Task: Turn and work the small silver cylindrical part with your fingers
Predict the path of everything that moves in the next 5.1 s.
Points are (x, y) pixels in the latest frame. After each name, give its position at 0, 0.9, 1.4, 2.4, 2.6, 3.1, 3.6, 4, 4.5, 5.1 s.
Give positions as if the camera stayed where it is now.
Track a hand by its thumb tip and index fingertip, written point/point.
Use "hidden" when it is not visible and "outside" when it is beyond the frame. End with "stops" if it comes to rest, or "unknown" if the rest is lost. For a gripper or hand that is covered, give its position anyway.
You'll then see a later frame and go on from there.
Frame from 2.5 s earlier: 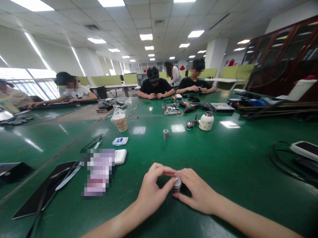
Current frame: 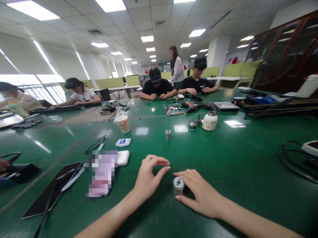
left hand: (167, 168)/(168, 164) (177, 180)/(180, 176) (180, 186)/(178, 175) (179, 188)/(180, 175) (179, 187)/(173, 179) (178, 186)/(178, 173) (179, 187)/(182, 175) (176, 174)/(174, 167) (162, 167)/(161, 157) (178, 180)/(179, 169)

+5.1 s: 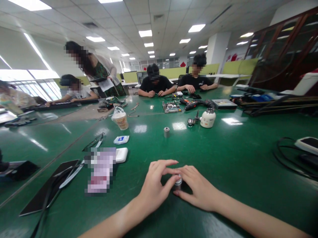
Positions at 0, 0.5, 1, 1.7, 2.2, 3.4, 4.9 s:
left hand: (176, 175)/(178, 165) (177, 178)/(177, 165) (158, 161)/(158, 155) (177, 178)/(179, 174) (176, 180)/(183, 173) (176, 180)/(179, 171) (177, 179)/(178, 172)

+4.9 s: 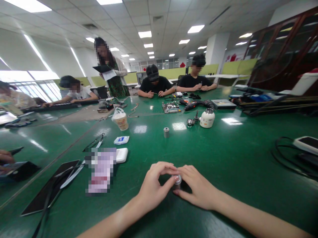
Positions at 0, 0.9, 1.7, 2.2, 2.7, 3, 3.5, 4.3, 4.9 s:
left hand: (176, 179)/(177, 172) (168, 166)/(167, 160) outside unknown
right hand: (176, 193)/(172, 177) (176, 194)/(173, 178) (176, 192)/(172, 176) (180, 190)/(173, 171) (181, 183)/(173, 169) (185, 181)/(176, 162) (179, 175)/(178, 169) (187, 161)/(186, 159) (176, 177)/(175, 175)

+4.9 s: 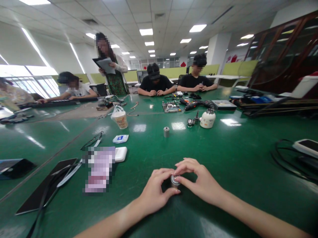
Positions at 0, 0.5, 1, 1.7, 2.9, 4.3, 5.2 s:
right hand: (176, 178)/(175, 176) (177, 177)/(176, 172) (188, 159)/(190, 160) (177, 175)/(179, 176) (181, 170)/(186, 171) (188, 157)/(190, 155) (179, 176)/(180, 167)

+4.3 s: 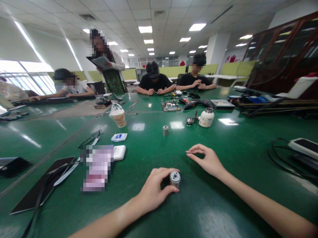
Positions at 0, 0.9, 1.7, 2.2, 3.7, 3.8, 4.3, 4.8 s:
right hand: (187, 155)/(190, 154) (178, 174)/(179, 165) (180, 165)/(182, 163) (178, 170)/(182, 170) (176, 175)/(176, 173) (177, 171)/(179, 170) (178, 168)/(179, 164) (184, 158)/(186, 158)

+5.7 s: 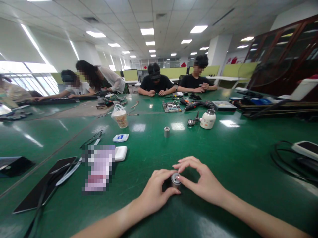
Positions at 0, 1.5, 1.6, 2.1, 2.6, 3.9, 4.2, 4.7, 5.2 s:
right hand: (179, 176)/(180, 175) (179, 176)/(180, 180) (181, 172)/(183, 175) (182, 167)/(185, 165) (187, 158)/(189, 159) (180, 176)/(180, 176) (182, 174)/(180, 168) (188, 157)/(188, 155) (177, 177)/(176, 175)

